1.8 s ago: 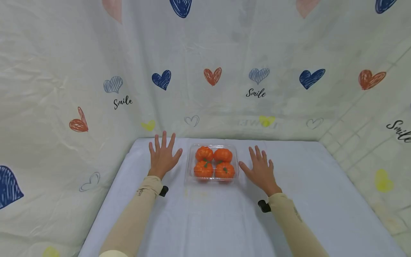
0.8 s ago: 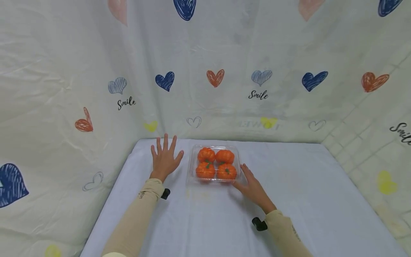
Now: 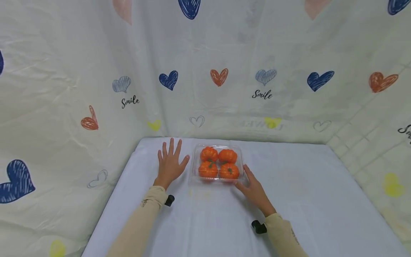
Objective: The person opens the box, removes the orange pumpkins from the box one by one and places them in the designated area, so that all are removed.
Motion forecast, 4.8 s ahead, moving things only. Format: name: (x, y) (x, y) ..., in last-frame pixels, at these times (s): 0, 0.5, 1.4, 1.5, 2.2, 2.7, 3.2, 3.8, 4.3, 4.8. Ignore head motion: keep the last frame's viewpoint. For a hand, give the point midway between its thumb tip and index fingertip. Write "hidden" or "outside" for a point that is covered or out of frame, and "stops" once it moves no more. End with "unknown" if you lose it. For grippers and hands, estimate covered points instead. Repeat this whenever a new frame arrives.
left hand: (189, 149) (195, 158) (202, 170) (202, 170) (199, 171) (199, 171) (199, 170) (204, 168) (206, 172) (205, 176)

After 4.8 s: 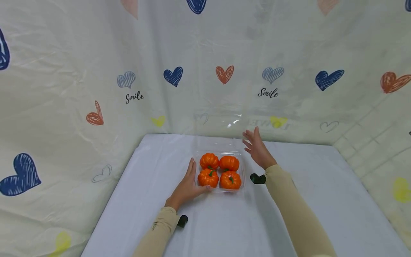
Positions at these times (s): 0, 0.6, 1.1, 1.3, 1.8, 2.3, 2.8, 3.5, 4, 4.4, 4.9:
small orange pumpkin: (229, 163) (229, 163) (229, 163) (229, 163) (229, 163) (231, 164) (230, 161) (235, 159) (245, 156) (251, 157) (256, 162)
right hand: (256, 128) (254, 140) (251, 137) (244, 138) (230, 156) (231, 163) (232, 158) (240, 153) (252, 150) (259, 150) (266, 155)

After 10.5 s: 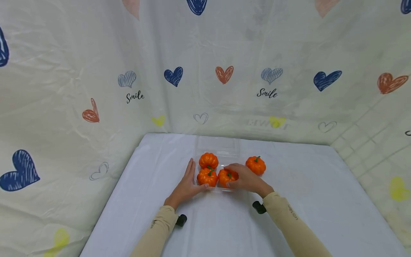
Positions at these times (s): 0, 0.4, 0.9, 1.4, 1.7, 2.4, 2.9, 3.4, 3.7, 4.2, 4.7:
small orange pumpkin: (228, 178) (229, 173) (234, 172) (242, 172) (245, 173) (254, 175) (259, 177) (259, 179) stops
right hand: (230, 177) (231, 174) (235, 172) (243, 171) (248, 171) (258, 174) (263, 176) (264, 179) (264, 181) stops

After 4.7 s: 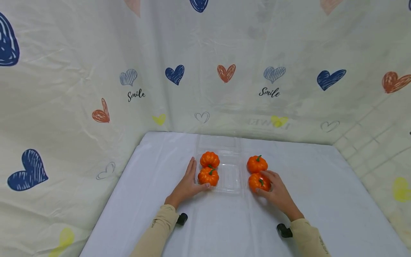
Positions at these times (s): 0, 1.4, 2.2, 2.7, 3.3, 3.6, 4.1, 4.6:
right hand: (264, 182) (249, 160) (233, 153) (224, 151) (218, 151) (215, 152) (212, 155) (212, 157)

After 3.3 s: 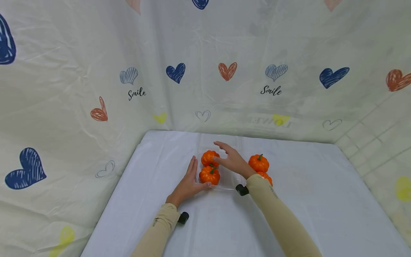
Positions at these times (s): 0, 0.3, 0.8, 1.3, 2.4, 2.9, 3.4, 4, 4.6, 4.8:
small orange pumpkin: (211, 158) (211, 158) (211, 158) (210, 159) (214, 155) (218, 153) (223, 152) (228, 151) (235, 151) (237, 150)
right hand: (219, 150) (216, 151) (213, 154) (213, 156) (218, 152) (223, 149) (229, 148) (234, 146) (243, 145) (246, 145)

